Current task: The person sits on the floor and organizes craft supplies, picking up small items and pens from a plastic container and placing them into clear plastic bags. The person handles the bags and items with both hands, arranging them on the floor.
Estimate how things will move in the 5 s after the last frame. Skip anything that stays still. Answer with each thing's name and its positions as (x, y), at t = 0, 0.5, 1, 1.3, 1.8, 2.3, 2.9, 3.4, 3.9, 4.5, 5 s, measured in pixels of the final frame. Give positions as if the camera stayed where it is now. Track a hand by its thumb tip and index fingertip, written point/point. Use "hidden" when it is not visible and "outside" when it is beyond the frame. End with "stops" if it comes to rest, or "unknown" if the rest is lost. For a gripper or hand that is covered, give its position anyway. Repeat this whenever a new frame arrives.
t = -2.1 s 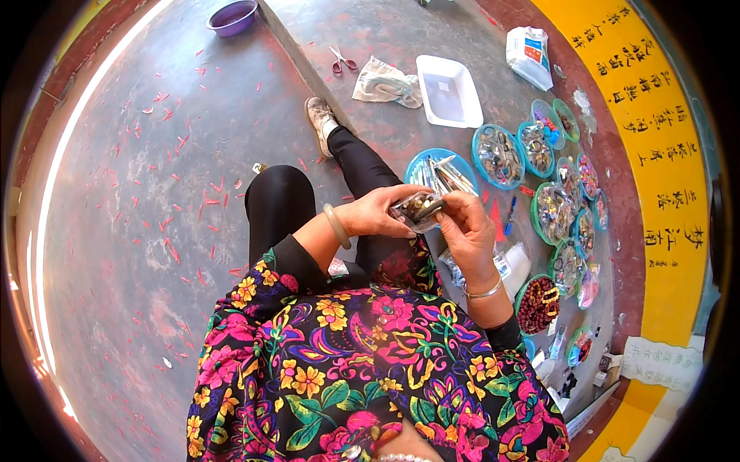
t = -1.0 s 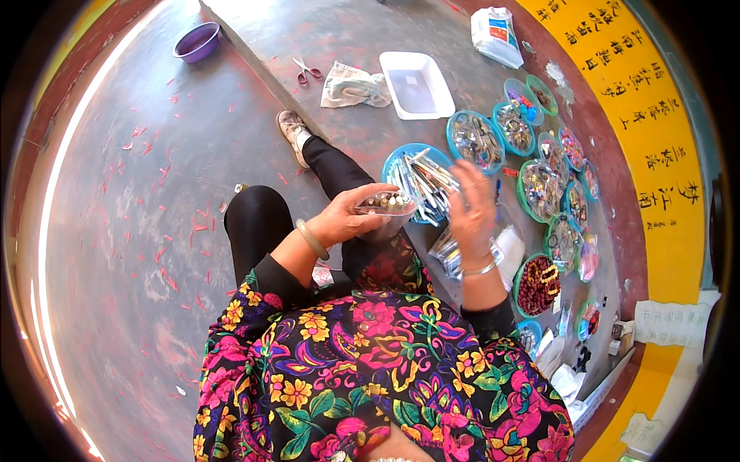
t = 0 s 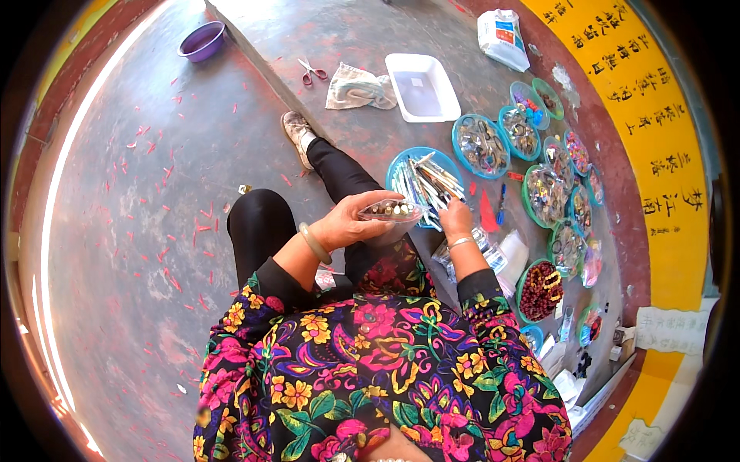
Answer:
white pen: hidden (475, 201) (447, 264) (434, 274) (465, 205) (416, 202) (409, 207) hidden hidden hidden hidden
right hand: (443, 209)/(449, 207) (492, 208)/(493, 204) (455, 254)/(448, 252) (442, 275)/(432, 267) (475, 210)/(507, 179) (427, 202)/(435, 179) (416, 211)/(420, 196) (409, 216)/(409, 206) (421, 212)/(418, 199) (429, 221)/(433, 217) (451, 215)/(454, 215)

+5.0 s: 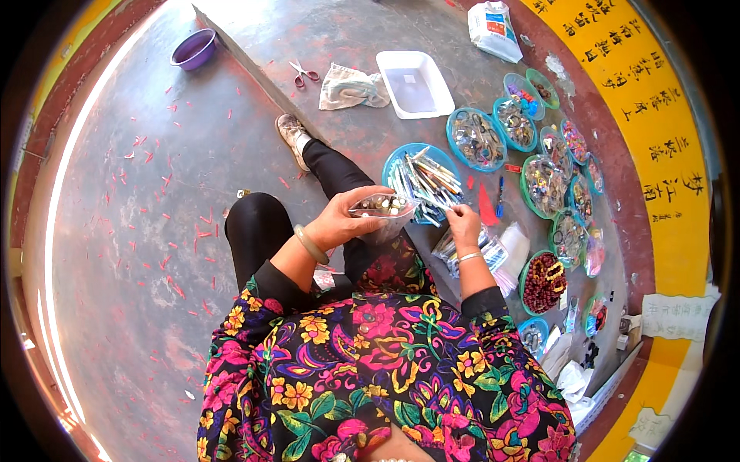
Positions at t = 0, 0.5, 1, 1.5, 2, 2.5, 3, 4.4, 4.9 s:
white and pale green pen: (439, 204) (455, 243) (423, 260) (476, 203) (418, 186) (408, 191) (397, 199) hidden hidden
right hand: (449, 210)/(452, 210) (474, 210)/(473, 203) (431, 271)/(418, 265) (482, 205)/(517, 170) (427, 181)/(445, 142) (408, 193)/(417, 161) (400, 206)/(404, 190) (405, 213)/(402, 198) (402, 222)/(397, 206)

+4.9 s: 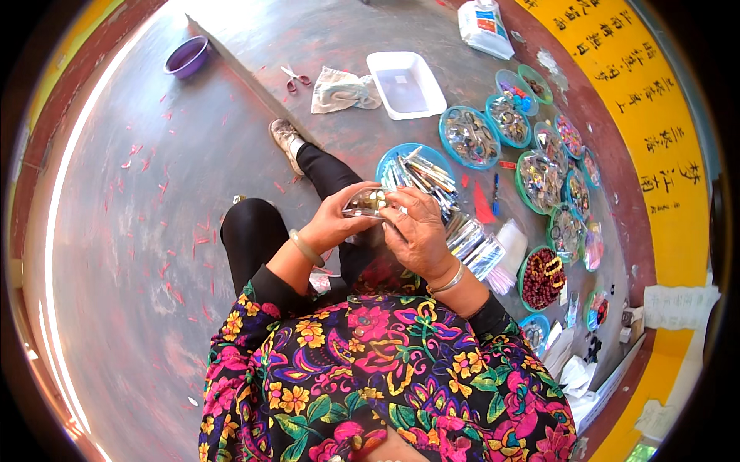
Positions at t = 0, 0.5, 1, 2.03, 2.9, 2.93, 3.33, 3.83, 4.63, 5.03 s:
pink and white pen: hidden hidden hidden (469, 175) (445, 171) (443, 170) (434, 160) (409, 177) (383, 202) (375, 206)
right hand: (394, 223)/(389, 207) (452, 204)/(452, 200) (445, 201)/(447, 203) (456, 199)/(441, 194) (430, 186)/(454, 136) (429, 185)/(458, 133) (418, 178)/(448, 130) (398, 193)/(401, 177) (397, 191)/(396, 178) (390, 204)/(385, 193)

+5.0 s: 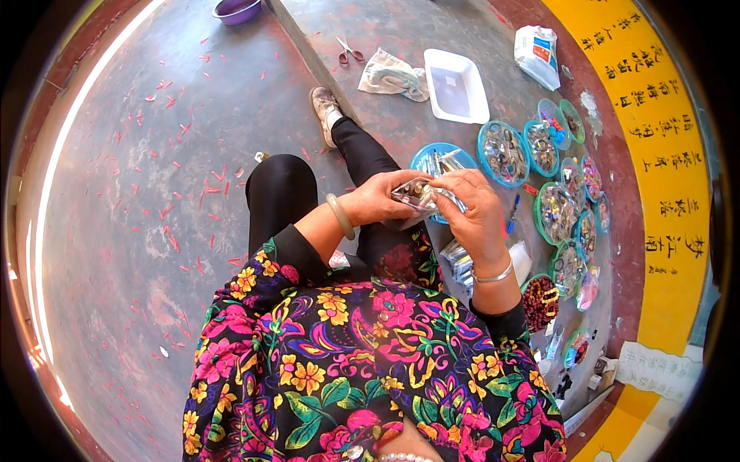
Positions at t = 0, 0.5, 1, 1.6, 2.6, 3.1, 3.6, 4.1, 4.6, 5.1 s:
light gray pen: hidden hidden hidden hidden hidden (477, 226) (453, 260) (485, 237) (463, 177) (448, 180)
left hand: (414, 215)/(428, 180) (416, 212)/(430, 176) (416, 209)/(428, 176) (418, 208)/(428, 174) (416, 208)/(427, 178) (416, 208)/(427, 178) (412, 213)/(425, 179) (414, 216)/(429, 179) (409, 167)/(431, 178) (411, 166)/(437, 180)
right hand: (440, 195)/(439, 183) (437, 203)/(436, 193) (441, 203)/(439, 193) (439, 210)/(436, 193) (451, 227)/(455, 223) (505, 227)/(506, 224) (462, 255)/(457, 249) (489, 233)/(501, 212) (485, 174)/(503, 144) (457, 176)/(467, 147)

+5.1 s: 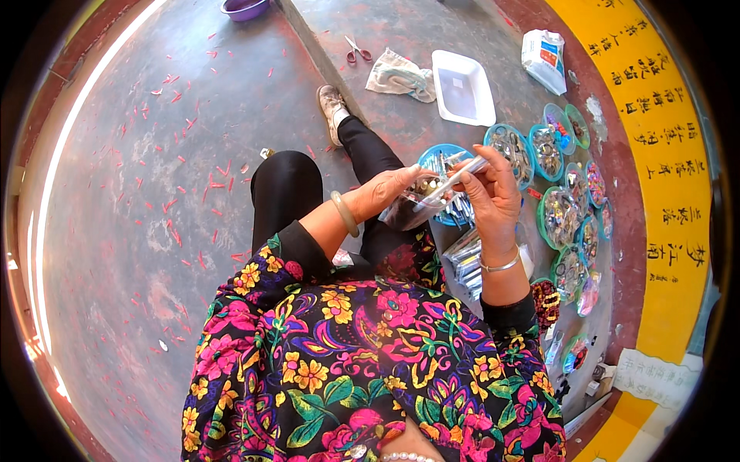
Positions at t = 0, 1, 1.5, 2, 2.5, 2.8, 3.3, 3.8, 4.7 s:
light gray pen: (453, 180) (430, 186) hidden hidden hidden hidden hidden hidden hidden
left hand: (417, 165)/(442, 180) (413, 164)/(433, 175) (411, 162)/(433, 173) (410, 163)/(431, 173) (422, 214)/(434, 178) (418, 229)/(436, 180) (418, 229)/(434, 189) (413, 218)/(427, 180) (412, 167)/(433, 180)
right hand: (463, 176)/(473, 147) (433, 198)/(438, 185) (431, 209)/(428, 192) (432, 212)/(431, 197) (431, 216)/(430, 207) (427, 224)/(431, 219) (491, 206)/(496, 198) (447, 202)/(449, 201) (489, 204)/(496, 193)

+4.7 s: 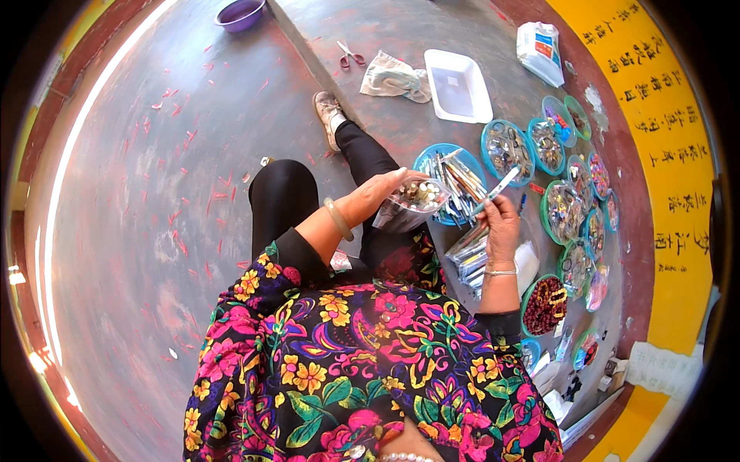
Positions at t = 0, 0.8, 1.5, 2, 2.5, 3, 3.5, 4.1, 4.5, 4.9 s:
mint green pen: (495, 192) (522, 190) (456, 174) (455, 169) (458, 172) (456, 168) (449, 185) (449, 181) stops
left hand: (403, 169)/(426, 181) (403, 166)/(427, 180) (406, 163)/(431, 177) (417, 188)/(432, 184) (415, 185)/(428, 182) (413, 182)/(425, 182) (415, 185)/(427, 182) (413, 181)/(424, 181) stops
right hand: (487, 202)/(494, 190) (520, 184)/(508, 170) (478, 165)/(463, 158) (477, 160)/(466, 154) (466, 167)/(463, 160) (470, 169)/(479, 146) (463, 192)/(456, 178) (456, 189)/(456, 177) (463, 179)/(457, 169) (453, 186)/(452, 172)

